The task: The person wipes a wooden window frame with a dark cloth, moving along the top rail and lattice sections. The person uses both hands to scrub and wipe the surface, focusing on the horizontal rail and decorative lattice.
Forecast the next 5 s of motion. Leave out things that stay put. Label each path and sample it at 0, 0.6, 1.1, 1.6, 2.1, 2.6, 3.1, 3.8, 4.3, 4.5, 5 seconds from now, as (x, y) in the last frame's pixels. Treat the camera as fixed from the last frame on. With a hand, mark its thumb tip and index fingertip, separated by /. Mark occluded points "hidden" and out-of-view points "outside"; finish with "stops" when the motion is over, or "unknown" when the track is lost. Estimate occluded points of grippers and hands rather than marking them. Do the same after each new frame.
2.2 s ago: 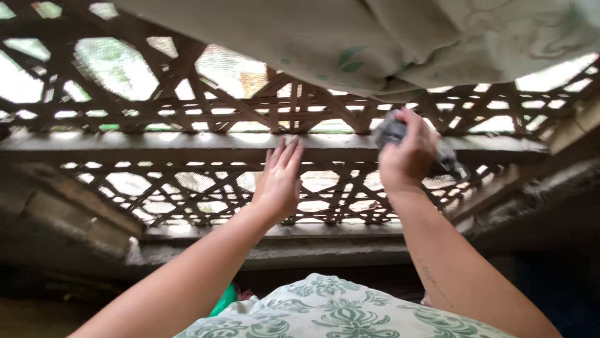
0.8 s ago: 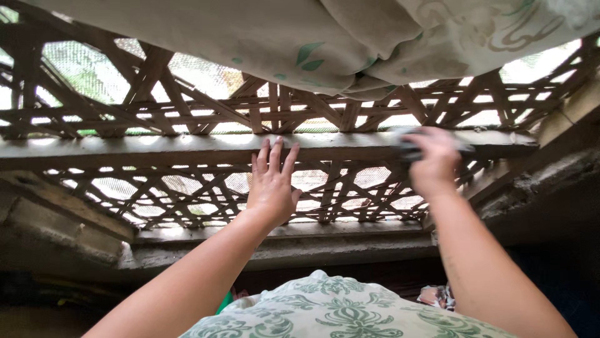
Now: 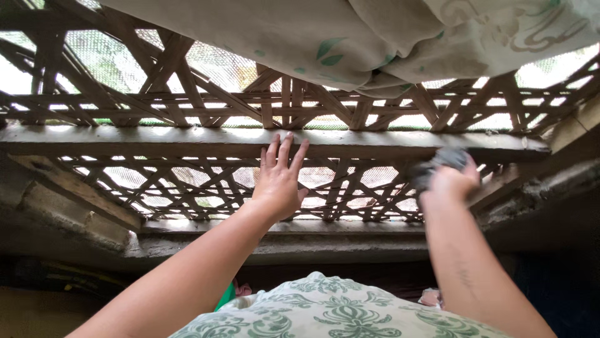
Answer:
dark gray cloth: (441, 164) (396, 142) (365, 138) (389, 134) (422, 122) (378, 133) (360, 136) (408, 131) (311, 133) (301, 147) (262, 143)
left hand: (306, 192)/(304, 139) (303, 190)/(302, 138) (303, 189)/(301, 137) (303, 189)/(301, 137) (304, 192)/(303, 138) (304, 194)/(303, 140) (303, 196)/(302, 142) (301, 195)/(291, 139) (298, 147)/(297, 113) (315, 167)/(322, 127) (260, 165)/(280, 135)
right hand: (449, 157)/(456, 145) (396, 153)/(389, 129) (372, 150)/(362, 126) (395, 134)/(392, 121) (428, 118)/(442, 100) (381, 153)/(380, 128) (346, 160)/(357, 135) (399, 136)/(408, 125) (305, 140)/(300, 127) (329, 164)/(331, 129) (326, 179)/(341, 134)

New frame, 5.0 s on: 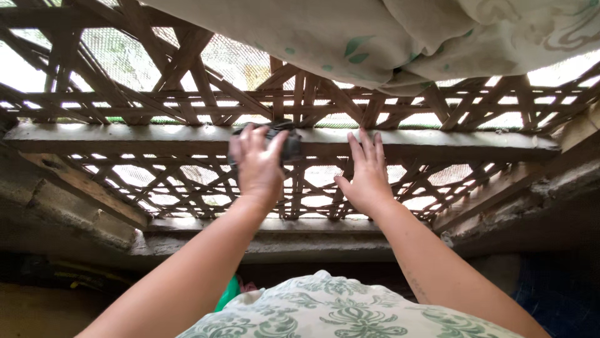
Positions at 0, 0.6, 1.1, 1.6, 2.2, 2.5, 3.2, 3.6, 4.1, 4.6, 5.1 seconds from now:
dark gray cloth: (272, 143) (213, 142) (194, 142) (198, 147) (195, 140) (220, 153) (157, 140) (198, 138) (176, 132) (132, 128) (187, 132)
left hand: (269, 165)/(290, 134) (226, 138)/(228, 132) (196, 141)/(201, 131) (191, 145)/(197, 137) (212, 149)/(204, 131) (219, 155)/(218, 143) (162, 137)/(157, 126) (202, 149)/(201, 138) (179, 146)/(180, 138) (154, 144)/(144, 132) (199, 154)/(197, 139)
right hand: (335, 179)/(351, 135) (333, 180)/(352, 134) (290, 186)/(298, 138) (288, 189)/(296, 139) stops

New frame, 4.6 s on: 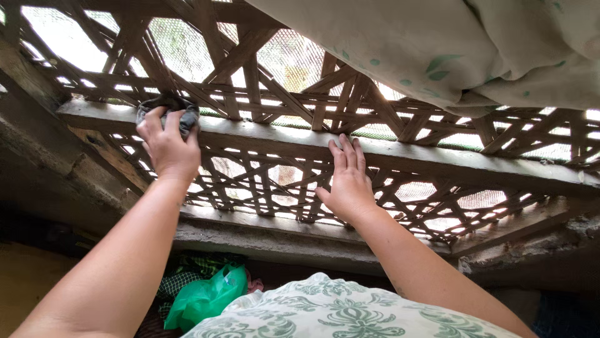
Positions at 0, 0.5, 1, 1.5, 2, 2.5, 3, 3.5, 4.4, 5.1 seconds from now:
dark gray cloth: (171, 114) (224, 123) (129, 119) (221, 161) (278, 175) (339, 188) (353, 186) (475, 193) (460, 142) (485, 200)
left hand: (190, 132)/(182, 118) (232, 146)/(233, 132) (154, 133)/(144, 124) (206, 156)/(206, 152) (271, 176)/(272, 174) (342, 187)/(341, 181) (345, 165)/(353, 134) (327, 174)/(345, 137) (337, 174)/(346, 138) (335, 174)/(345, 137)
right hand: (317, 191)/(335, 142) (316, 189)/(334, 139) (317, 193)/(334, 141) (319, 192)/(335, 140) (328, 173)/(334, 152) (355, 189)/(341, 199) (368, 176)/(354, 174) (496, 189)/(487, 180) (466, 157)/(463, 140) (476, 197)/(491, 192)

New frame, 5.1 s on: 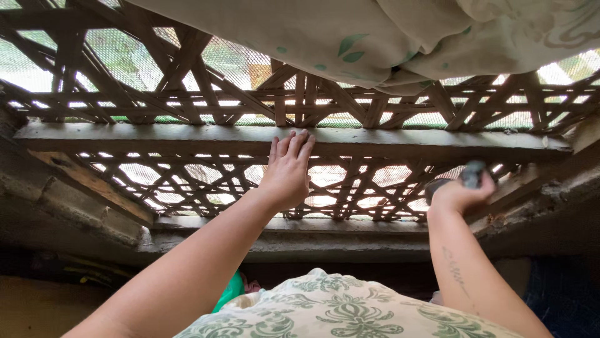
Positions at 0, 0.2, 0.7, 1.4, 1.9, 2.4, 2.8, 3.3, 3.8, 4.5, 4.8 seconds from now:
dark gray cloth: (461, 180) (378, 185) (400, 166) (371, 174) (409, 171) (362, 200) (406, 165) (403, 170) (381, 171) (328, 173) (355, 170)
left hand: (303, 172)/(309, 134) (305, 172)/(310, 134) (313, 181)/(311, 134) (316, 177)/(312, 134) (316, 177)/(312, 133) (312, 173)/(313, 133) (311, 173)/(312, 132) (312, 174)/(314, 134) (310, 174)/(312, 134) (302, 173)/(311, 135) (296, 173)/(311, 134)
right hand: (452, 178)/(467, 172) (396, 176)/(393, 170) (410, 156)/(403, 149) (399, 170)/(392, 165) (425, 165)/(419, 160) (381, 188)/(364, 184) (433, 170)/(423, 161) (428, 166)/(420, 157) (383, 168)/(373, 164) (347, 163)/(341, 160) (368, 166)/(360, 160)

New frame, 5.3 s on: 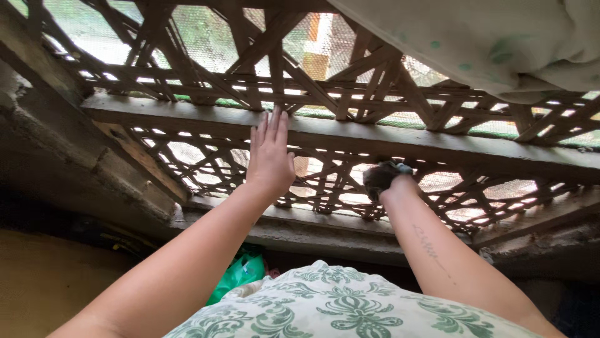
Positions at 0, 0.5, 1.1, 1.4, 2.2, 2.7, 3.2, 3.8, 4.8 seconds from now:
dark gray cloth: (384, 177) (346, 171) (325, 177) (304, 158) (312, 168) (274, 163) (262, 159) (285, 171) (361, 177)
left hand: (291, 153)/(285, 112) (274, 166)/(284, 118) (264, 160)/(278, 114) (273, 157)/(280, 113) (242, 149)/(235, 110) (219, 165)/(233, 119) (223, 170)/(230, 121) (222, 165)/(233, 121) (205, 168)/(225, 118)
right hand: (396, 170)/(391, 162) (361, 157)/(355, 151) (324, 155)/(316, 153) (311, 150)/(298, 145) (330, 160)/(322, 151) (294, 152)/(288, 144) (257, 150)/(243, 147) (301, 161)/(299, 159) (377, 164)/(373, 152)

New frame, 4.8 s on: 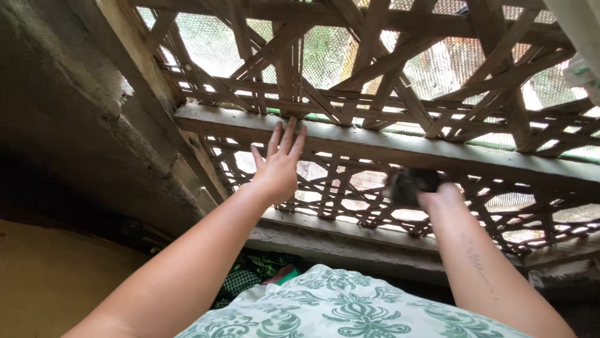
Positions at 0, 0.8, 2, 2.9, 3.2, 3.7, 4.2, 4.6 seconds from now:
dark gray cloth: (412, 186) (406, 182) (261, 166) (241, 165) (232, 161) (241, 154) (271, 170) (343, 197)
left hand: (281, 176)/(303, 126) (271, 170)/(285, 122) (266, 155)/(274, 147) (217, 144)/(218, 138) (246, 150)/(251, 144) (250, 152)/(253, 147) (260, 154)/(261, 149) (336, 186)/(342, 179)
right hand: (430, 173)/(425, 162) (418, 177)/(411, 169) (340, 187)/(357, 139) (337, 198)/(355, 141) (338, 199)/(357, 141) (340, 199)/(357, 139) (346, 197)/(357, 138) (365, 179)/(366, 157)

